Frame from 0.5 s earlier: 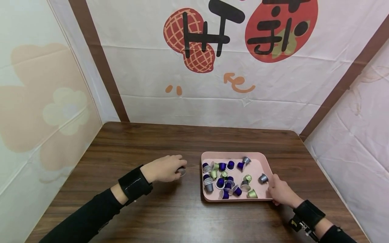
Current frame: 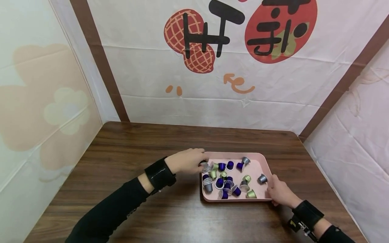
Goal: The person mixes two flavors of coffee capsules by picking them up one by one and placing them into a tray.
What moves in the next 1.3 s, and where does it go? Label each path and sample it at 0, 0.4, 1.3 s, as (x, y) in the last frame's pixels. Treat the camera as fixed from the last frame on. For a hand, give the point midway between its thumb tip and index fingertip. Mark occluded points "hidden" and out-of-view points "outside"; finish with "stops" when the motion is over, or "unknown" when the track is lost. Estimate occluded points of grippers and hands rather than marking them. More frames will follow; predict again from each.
silver-gray coffee capsule: (204, 165) (221, 165) (241, 169)
left hand: (198, 166) (215, 165) (233, 171)

